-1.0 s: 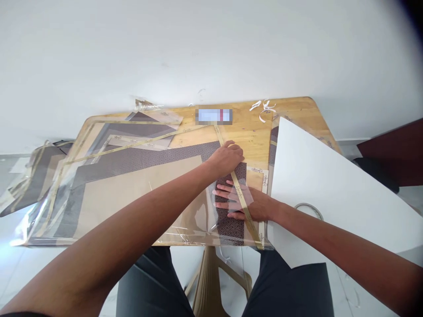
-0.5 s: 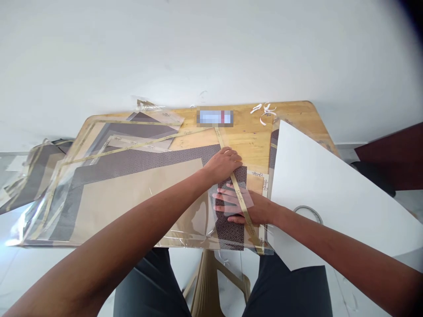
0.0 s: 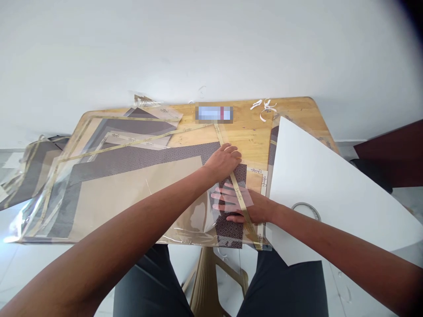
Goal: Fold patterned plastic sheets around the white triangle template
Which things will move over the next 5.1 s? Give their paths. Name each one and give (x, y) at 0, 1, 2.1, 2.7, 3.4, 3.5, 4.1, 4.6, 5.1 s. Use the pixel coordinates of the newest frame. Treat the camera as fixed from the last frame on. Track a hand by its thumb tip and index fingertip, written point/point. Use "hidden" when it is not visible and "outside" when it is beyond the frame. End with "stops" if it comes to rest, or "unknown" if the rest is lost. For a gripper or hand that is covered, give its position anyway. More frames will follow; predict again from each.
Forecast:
tan and brown patterned plastic sheet: (144, 191) (150, 196) (126, 199) (125, 200) (132, 199) (132, 198) (123, 201) (129, 202) (127, 201)
roll of white tape: (305, 214) (305, 214) (307, 221) (250, 229) (265, 232) (285, 228) (308, 215) stops
left hand: (236, 162)/(239, 163) (235, 163)/(246, 161) (172, 229)/(175, 211) (206, 248)/(211, 229) (197, 250)/(210, 233) (197, 250)/(209, 232) (203, 192)/(208, 185) (207, 162)/(206, 156) (212, 153)/(218, 148)
right hand: (229, 219)/(213, 211) (228, 229)/(210, 220) (297, 232)/(298, 225) (247, 246)/(241, 231) (262, 255)/(259, 242) (276, 251)/(275, 238) (262, 197)/(258, 192) (237, 185)/(226, 188) (212, 203)/(200, 192)

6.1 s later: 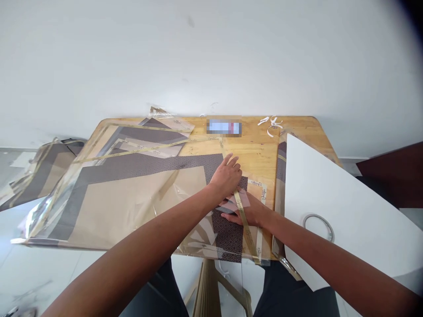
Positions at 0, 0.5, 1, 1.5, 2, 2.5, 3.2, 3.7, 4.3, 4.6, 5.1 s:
tan and brown patterned plastic sheet: (145, 204) (146, 202) (151, 204) (153, 204) (148, 208) (144, 218) (139, 218) (136, 214) (144, 213) stops
roll of white tape: (319, 229) (319, 229) (319, 229) (319, 229) (319, 229) (319, 229) (319, 229) (320, 231) (265, 268) (254, 283) (264, 256)
left hand: (238, 178)/(237, 174) (236, 175)/(238, 174) (238, 174)/(239, 175) (238, 174)/(240, 173) (228, 180)/(242, 172) (195, 242)/(198, 225) (171, 234)/(170, 213) (164, 237)/(160, 214) (220, 289)/(223, 261) (240, 307)/(243, 295) (216, 278)/(214, 280)
right hand: (223, 214)/(214, 206) (221, 225)/(208, 213) (224, 225)/(210, 214) (224, 224)/(208, 214) (247, 225)/(233, 210) (242, 246)/(230, 227) (231, 237)/(227, 216) (305, 241)/(310, 228) (271, 307)/(269, 304) outside (257, 288)/(249, 269)

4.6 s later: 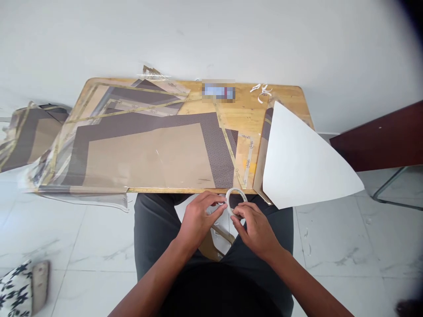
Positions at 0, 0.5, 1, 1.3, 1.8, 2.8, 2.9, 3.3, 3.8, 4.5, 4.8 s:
roll of white tape: (236, 202) (245, 186) (243, 179) (246, 180) (247, 181) (249, 182) (249, 182) (248, 181) (246, 178) (288, 177) (290, 179)
left hand: (225, 206)/(228, 201) (209, 193)/(208, 196) (202, 184)/(202, 185) (201, 185)/(201, 187) (199, 186)/(200, 187) (199, 185)/(198, 184) (197, 184)/(197, 179) (218, 197)/(228, 187) (218, 201)/(228, 190) (210, 200)/(218, 183) (191, 201)/(198, 185)
right hand: (234, 218)/(234, 217) (238, 199)/(233, 192) (233, 187)/(231, 182) (233, 185)/(232, 183) (231, 187)/(233, 185) (231, 187)/(233, 184) (232, 187)/(233, 183) (234, 187)/(232, 184) (226, 191)/(229, 185) (267, 181)/(266, 170) (231, 199)/(228, 184)

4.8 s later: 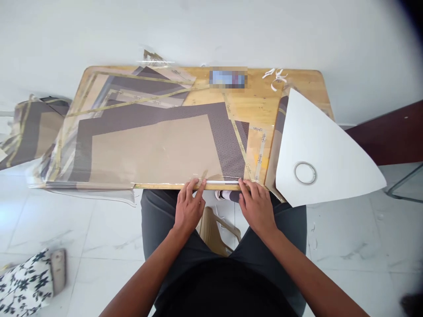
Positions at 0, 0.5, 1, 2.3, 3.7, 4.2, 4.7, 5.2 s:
right hand: (241, 195)/(238, 180) (234, 194)/(231, 180) (207, 183)/(209, 184) (207, 184)/(209, 185) (214, 180)/(210, 180) (213, 183)/(211, 181) (208, 183)/(208, 184) (209, 182)/(210, 183)

